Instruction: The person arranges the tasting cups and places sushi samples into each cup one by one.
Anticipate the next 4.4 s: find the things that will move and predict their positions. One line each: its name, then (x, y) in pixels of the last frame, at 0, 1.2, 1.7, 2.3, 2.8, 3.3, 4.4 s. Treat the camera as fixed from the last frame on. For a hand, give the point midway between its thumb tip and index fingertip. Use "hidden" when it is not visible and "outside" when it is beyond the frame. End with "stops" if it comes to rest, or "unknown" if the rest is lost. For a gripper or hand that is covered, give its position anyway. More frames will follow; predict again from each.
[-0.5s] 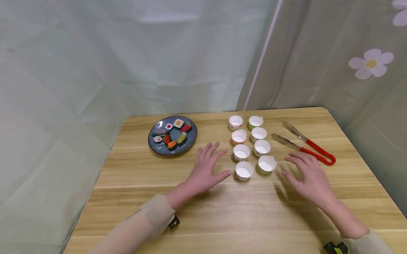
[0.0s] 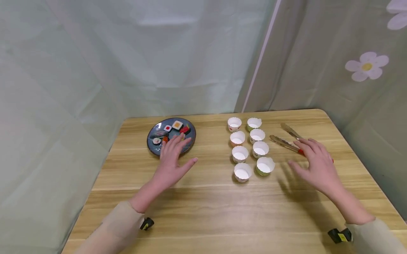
blue ceramic plate: (171, 137) (171, 137) (171, 137) (171, 138) (171, 138) (175, 141) (189, 149)
metal tongs with red handles: (299, 145) (299, 145) (301, 145) (301, 145) (302, 145) (302, 140) (272, 114)
yellow-green topped sushi: (180, 140) (180, 140) (180, 140) (180, 141) (180, 141) (183, 146) (194, 156)
red topped sushi: (185, 130) (185, 130) (185, 130) (184, 130) (185, 130) (190, 135) (204, 146)
square white sushi with orange center: (177, 125) (177, 125) (177, 125) (177, 125) (177, 125) (183, 129) (200, 137)
left hand: (187, 149) (127, 141) (142, 146) (145, 148) (146, 147) (148, 149) (160, 152)
right hand: (286, 153) (296, 139) (292, 142) (291, 144) (296, 149) (297, 147) (265, 113)

